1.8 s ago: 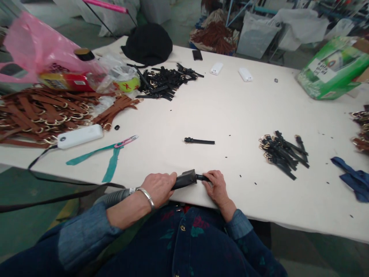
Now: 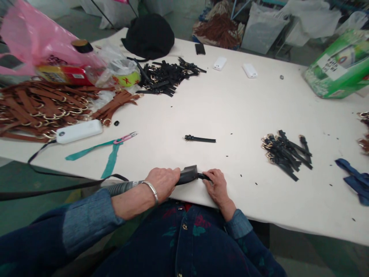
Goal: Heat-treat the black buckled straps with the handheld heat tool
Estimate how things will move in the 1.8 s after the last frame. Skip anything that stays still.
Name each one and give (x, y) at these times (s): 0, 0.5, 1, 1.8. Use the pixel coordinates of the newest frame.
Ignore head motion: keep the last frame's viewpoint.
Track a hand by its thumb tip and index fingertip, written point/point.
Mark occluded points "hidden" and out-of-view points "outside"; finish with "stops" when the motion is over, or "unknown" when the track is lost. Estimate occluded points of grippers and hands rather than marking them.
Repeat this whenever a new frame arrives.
black handheld heat tool: (180, 177) (170, 169) (170, 182) (179, 182)
left hand: (177, 183)/(176, 177) (169, 178)/(164, 172) (167, 191)/(163, 184) (176, 192)/(172, 185)
right hand: (206, 180)/(204, 173) (203, 179)/(202, 174) (204, 183)/(201, 184) (204, 184)/(205, 178)

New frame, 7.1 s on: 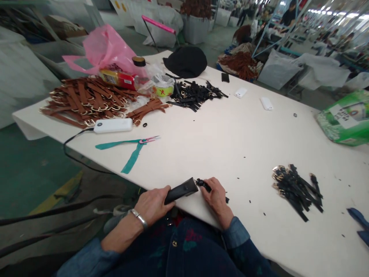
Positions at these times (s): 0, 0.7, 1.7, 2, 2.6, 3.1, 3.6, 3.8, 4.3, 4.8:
black handheld heat tool: (178, 192) (186, 188) (183, 185) (189, 185) (190, 184) (184, 187) (195, 193) (199, 188) (193, 189) (193, 187)
black buckled strap: (208, 188) (209, 193) (210, 193) (210, 193) (209, 194) (210, 195) stops
left hand: (174, 202)/(169, 197) (185, 196)/(179, 191) (184, 194)/(175, 188) (190, 194)/(182, 189) (190, 192)/(182, 187) (184, 197)/(176, 191) (193, 201)/(186, 195) (198, 197)/(191, 190) (191, 199)/(184, 193) (193, 196)/(186, 190)
right hand: (204, 188)/(203, 184) (205, 192)/(207, 190) (206, 192)/(205, 187) (206, 193)/(206, 187) (206, 193)/(207, 190) (210, 196)/(208, 191) (210, 195)/(208, 194) (210, 195)/(208, 192) (211, 194)/(208, 192) (209, 196)/(208, 192)

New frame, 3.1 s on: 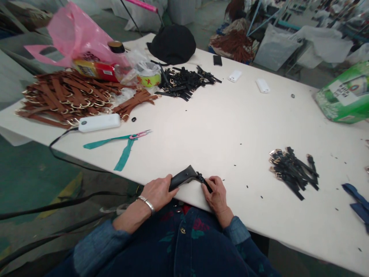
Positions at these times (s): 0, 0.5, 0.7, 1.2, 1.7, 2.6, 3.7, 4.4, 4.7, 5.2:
black handheld heat tool: (179, 179) (190, 183) (194, 178) (188, 180) (188, 178) (189, 187) (181, 171) (179, 176) (174, 174) (173, 185)
left hand: (179, 189)/(171, 184) (188, 192)/(181, 187) (193, 187)/(186, 181) (186, 190)/(179, 185) (188, 187)/(181, 181) (182, 196)/(182, 187) (177, 180)/(173, 172) (177, 185)/(172, 178) (173, 184)/(166, 178) (172, 196)/(165, 188)
right hand: (206, 186)/(204, 180) (206, 184)/(205, 183) (206, 184)/(205, 181) (207, 183)/(205, 181) (205, 186)/(204, 181) (208, 189)/(210, 177) (209, 189)/(210, 178) (205, 187)/(206, 181) (207, 183)/(203, 181) (207, 188)/(197, 180)

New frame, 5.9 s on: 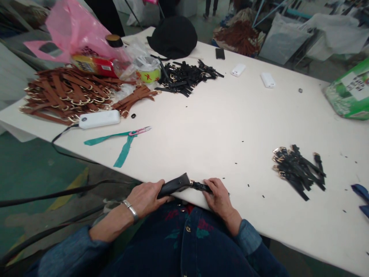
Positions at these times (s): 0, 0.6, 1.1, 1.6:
black handheld heat tool: (170, 187) (185, 185) hidden hidden
left hand: (171, 197)/(163, 191) (181, 195)/(177, 189) unknown

